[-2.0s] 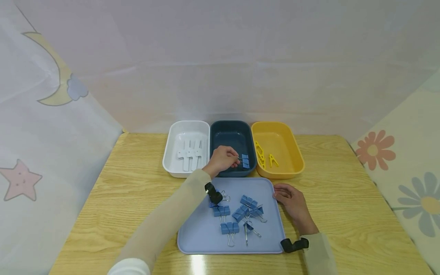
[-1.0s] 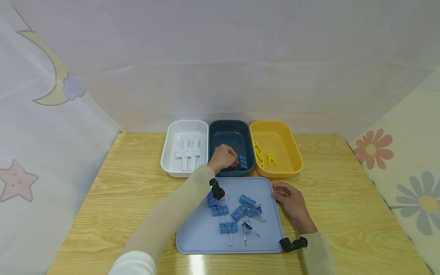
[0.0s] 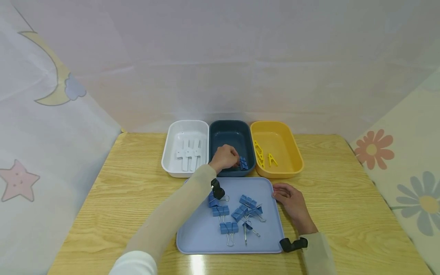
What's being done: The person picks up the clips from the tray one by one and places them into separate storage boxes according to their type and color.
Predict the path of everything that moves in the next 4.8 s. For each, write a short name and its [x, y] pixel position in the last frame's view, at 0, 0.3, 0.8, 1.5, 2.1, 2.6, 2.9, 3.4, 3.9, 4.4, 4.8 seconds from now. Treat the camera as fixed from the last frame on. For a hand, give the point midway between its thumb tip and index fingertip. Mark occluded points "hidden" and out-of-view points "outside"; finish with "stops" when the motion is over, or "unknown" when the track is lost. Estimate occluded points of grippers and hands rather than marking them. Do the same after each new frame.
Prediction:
blue binder clip: [213, 200] [213, 200] [213, 200] [213, 200] [213, 200] [213, 200] [213, 200] [213, 198] [219, 195] stops
left hand: [243, 159] [242, 158] [241, 158] [238, 166] [237, 174] [233, 191] [232, 194] [229, 196] [230, 191] [231, 185] [226, 184]

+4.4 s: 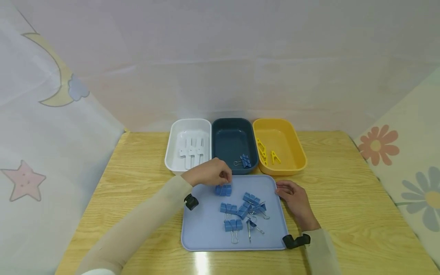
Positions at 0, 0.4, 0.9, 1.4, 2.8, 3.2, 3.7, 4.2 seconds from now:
blue binder clip: [223, 190] [224, 193] [224, 195] [223, 195] [228, 185] [232, 178] [234, 170] [234, 164]
left hand: [234, 183] [229, 183] [225, 184] [225, 183] [227, 172] [229, 165] [231, 159] [229, 154]

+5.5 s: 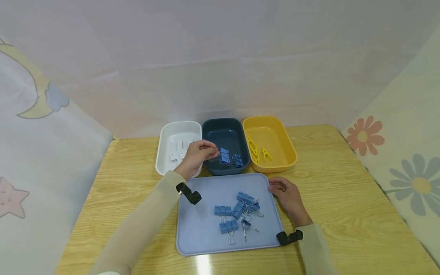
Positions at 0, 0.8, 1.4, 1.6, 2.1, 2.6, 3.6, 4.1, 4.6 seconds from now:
blue binder clip: [225, 156] [226, 152] [226, 150] [227, 150] [227, 150] [229, 149] [231, 147] [234, 147] [236, 147]
left hand: [220, 148] [222, 145] [224, 142] [224, 142] [225, 142] [228, 142] [230, 141] [233, 142] [235, 142]

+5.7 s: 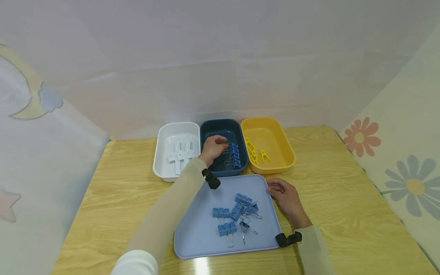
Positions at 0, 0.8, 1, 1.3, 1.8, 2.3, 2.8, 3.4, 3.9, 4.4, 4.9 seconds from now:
left hand: [231, 143] [229, 146] [229, 147] [230, 151] [234, 161] [230, 174] [227, 189] [220, 206] [220, 214] [221, 217] [223, 219]

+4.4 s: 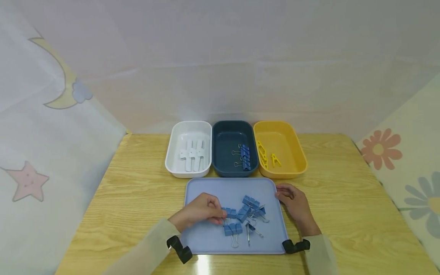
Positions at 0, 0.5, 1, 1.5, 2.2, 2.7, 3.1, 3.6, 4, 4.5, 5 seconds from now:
blue binder clip: [229, 212] [230, 212] [231, 210] [235, 203] [230, 191] [232, 191] [232, 187] [230, 187] [228, 183] [228, 182] [228, 179]
blue binder clip: [233, 229] [233, 229] [232, 227] [231, 220] [224, 207] [224, 206] [225, 201] [222, 193] [226, 196] stops
left hand: [228, 216] [229, 219] [229, 213] [233, 208] [229, 193] [232, 192] [227, 188] [226, 186] [225, 182] [223, 178] [224, 176]

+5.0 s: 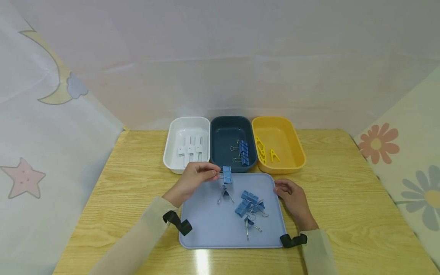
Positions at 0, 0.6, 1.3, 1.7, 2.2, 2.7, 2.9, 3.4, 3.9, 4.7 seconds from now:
blue binder clip: [227, 175] [227, 171] [226, 165] [226, 162] [226, 160] [226, 157] [227, 156] [226, 154] [226, 152] [226, 148]
left hand: [222, 172] [221, 167] [221, 162] [221, 160] [221, 157] [222, 154] [222, 153] [222, 150] [221, 148] [222, 145]

